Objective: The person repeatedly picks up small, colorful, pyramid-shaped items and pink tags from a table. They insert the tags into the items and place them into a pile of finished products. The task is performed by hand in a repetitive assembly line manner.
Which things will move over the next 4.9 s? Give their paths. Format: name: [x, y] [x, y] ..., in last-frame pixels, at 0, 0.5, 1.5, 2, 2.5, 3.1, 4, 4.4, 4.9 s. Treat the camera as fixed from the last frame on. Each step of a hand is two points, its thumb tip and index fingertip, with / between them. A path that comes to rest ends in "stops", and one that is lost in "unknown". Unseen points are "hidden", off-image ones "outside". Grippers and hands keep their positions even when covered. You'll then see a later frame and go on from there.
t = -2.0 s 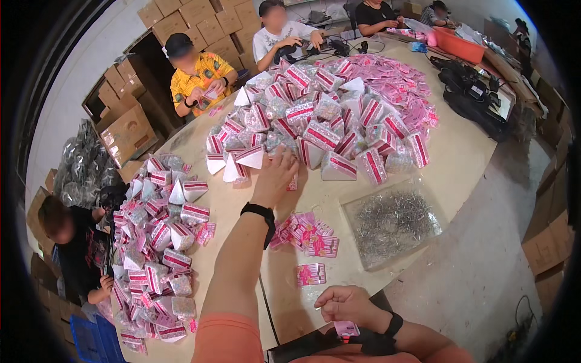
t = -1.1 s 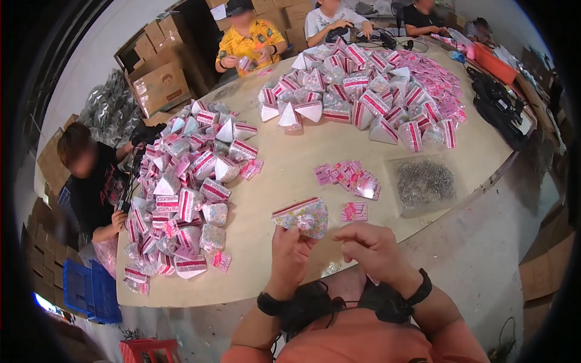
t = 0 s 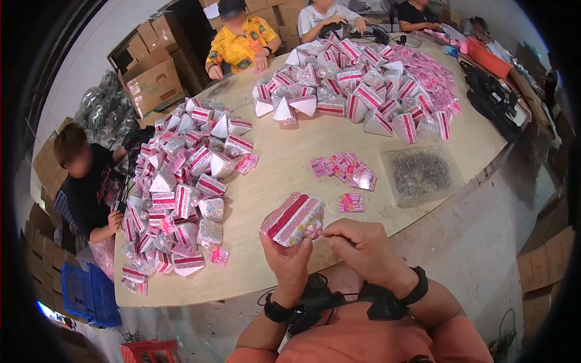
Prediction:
pink striped cake-slice ornament: [294, 220] [294, 222] [296, 224] [308, 222] [214, 210] hidden hidden hidden hidden
pink card tag: hidden hidden hidden [352, 268] [251, 214] hidden hidden hidden hidden
left hand: [308, 237]/[277, 214] [311, 239]/[278, 216] [318, 239]/[282, 214] [323, 237]/[294, 211] [211, 213]/[213, 208] [164, 217]/[148, 213] [150, 234]/[149, 234] [152, 233]/[148, 228] [216, 241]/[212, 232]
right hand: [332, 240]/[327, 234] [331, 235]/[328, 233] [333, 233]/[330, 230] [329, 234]/[334, 228] outside outside [406, 176]/[405, 172] [416, 168]/[413, 167] [406, 174]/[406, 173]

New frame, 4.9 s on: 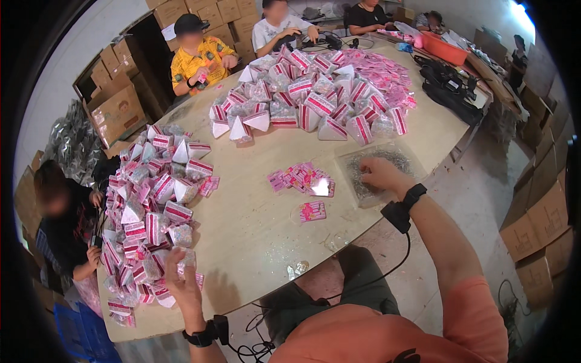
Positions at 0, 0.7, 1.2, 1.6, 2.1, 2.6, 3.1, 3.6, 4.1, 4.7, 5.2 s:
left hand: [189, 265]/[184, 256] [250, 270]/[247, 263] [250, 271]/[250, 265] [251, 272]/[250, 266] [251, 273]/[251, 266] [280, 259]/[280, 251] [301, 254]/[301, 244] [308, 252]/[311, 244] [309, 256]/[311, 248] [321, 234]/[323, 226] [362, 162]/[354, 147]
right hand: [366, 175]/[366, 173] [374, 169]/[380, 167] [379, 160]/[384, 160] [382, 157]/[385, 156] [380, 165]/[385, 166] [384, 165]/[386, 167] [387, 161]/[388, 164] [387, 159]/[390, 163] [386, 162]/[386, 163] [386, 155]/[386, 156] [383, 154]/[384, 157]

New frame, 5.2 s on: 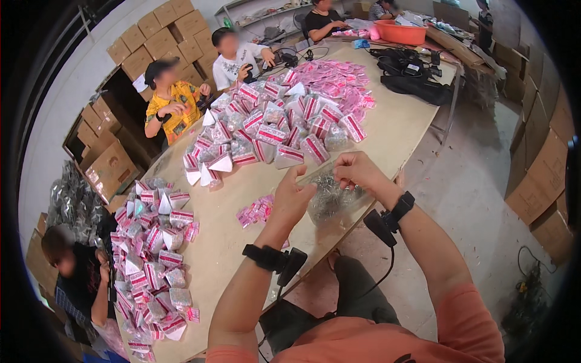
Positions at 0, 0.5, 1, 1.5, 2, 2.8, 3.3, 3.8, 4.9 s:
small metal hanging pin: [332, 174] [331, 179] [331, 177] [330, 176] [326, 177] [322, 184] [306, 201] [293, 227] [301, 249]
left hand: [312, 186]/[305, 172] [327, 179]/[327, 180] [327, 173]/[328, 180] [325, 172]/[325, 179] [323, 170]/[324, 178] [316, 182]/[319, 188] [301, 199]/[301, 202] [267, 238]/[269, 242] [262, 266]/[260, 263]
right hand: [336, 171]/[337, 174] [335, 172]/[336, 174] [335, 175]/[335, 178] [335, 173]/[337, 177] [329, 179]/[328, 177] [329, 183]/[327, 182] [313, 194]/[311, 197] [293, 227]/[295, 225] [302, 243]/[303, 244]

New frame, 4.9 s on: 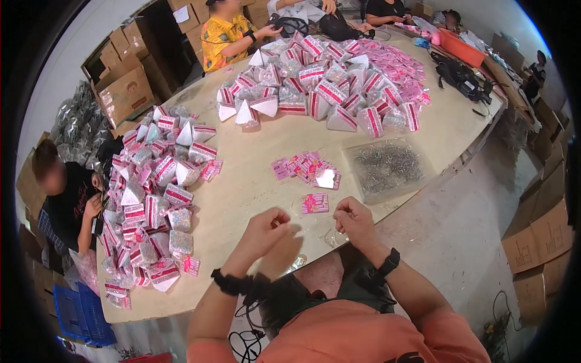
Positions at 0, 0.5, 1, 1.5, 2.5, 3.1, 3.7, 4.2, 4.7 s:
pink card tag: [315, 203] [317, 202] [269, 218] [275, 225] [275, 236] [301, 246] [316, 280] [334, 283] [325, 283]
small metal hanging pin: [335, 218] [335, 215] [332, 215] [329, 214] [311, 226] [293, 232] [295, 236] [296, 243] [287, 245]
left hand: [289, 227]/[286, 222] [309, 212]/[306, 188] [250, 219]/[266, 208] [266, 235]/[267, 203] [283, 249]/[264, 207] [292, 239]/[284, 224] [292, 235]/[286, 238] [292, 260]/[304, 227] [282, 244]/[277, 243]
right hand: [338, 213]/[338, 213] [336, 216]/[335, 216] [332, 212]/[332, 213] [328, 211]/[328, 211] [320, 219]/[319, 219] [307, 224]/[305, 223] [301, 230]/[299, 239] [299, 244]/[301, 254] [290, 242]/[289, 245]

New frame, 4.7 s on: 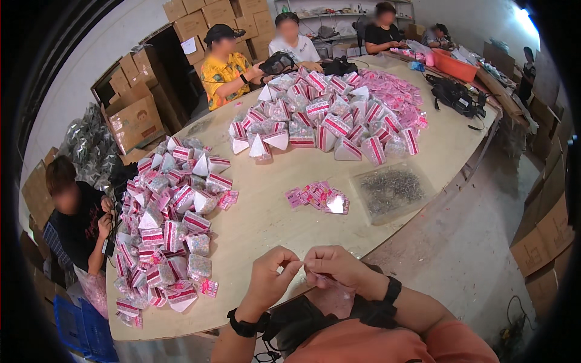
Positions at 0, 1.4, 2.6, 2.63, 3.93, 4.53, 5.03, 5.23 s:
pink card tag: [341, 292] [355, 267] [354, 262] [353, 262] hidden hidden hidden hidden
pink striped cake-slice ornament: [238, 130] [239, 128] [241, 226] [244, 230] [270, 242] stops
left hand: [299, 263]/[294, 263] [240, 134]/[233, 127] [225, 221]/[242, 211] [226, 225]/[244, 214] [276, 259]/[256, 222] [285, 264]/[249, 226] [291, 265]/[250, 228] [293, 265]/[251, 229]
right hand: [306, 261]/[305, 264] [342, 239]/[336, 240] [340, 235]/[335, 236] [341, 233]/[335, 235] [304, 262]/[297, 252] [304, 266]/[296, 258] [306, 265]/[302, 259] [305, 264]/[303, 258]

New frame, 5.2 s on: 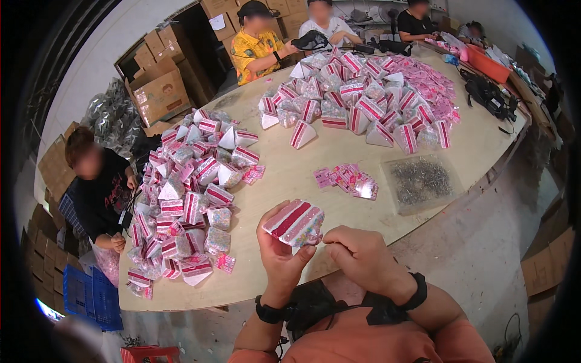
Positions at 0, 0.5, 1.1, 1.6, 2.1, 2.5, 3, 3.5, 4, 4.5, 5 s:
pink card tag: hidden hidden [364, 289] [359, 285] [354, 281] [341, 269] hidden hidden hidden hidden hidden
pink striped cake-slice ornament: [294, 224] [294, 226] [295, 225] [307, 229] [300, 228] [298, 230] [169, 210] hidden hidden hidden hidden
left hand: [318, 247]/[277, 206] [318, 250]/[274, 210] [319, 250]/[274, 210] [322, 241]/[298, 215] [321, 246]/[288, 215] [316, 244]/[286, 215] [176, 216]/[159, 212] [184, 222]/[169, 211] [274, 234]/[271, 216] [323, 223]/[323, 207] [338, 212]/[338, 198]
right hand: [330, 247]/[329, 241] [331, 242]/[326, 242] [328, 239]/[325, 241] [335, 236]/[332, 236] [326, 241]/[327, 236] [321, 239]/[323, 236] [350, 232]/[349, 234] [415, 187]/[413, 183] [415, 178]/[412, 176] [418, 173]/[417, 172] [408, 178]/[407, 175]

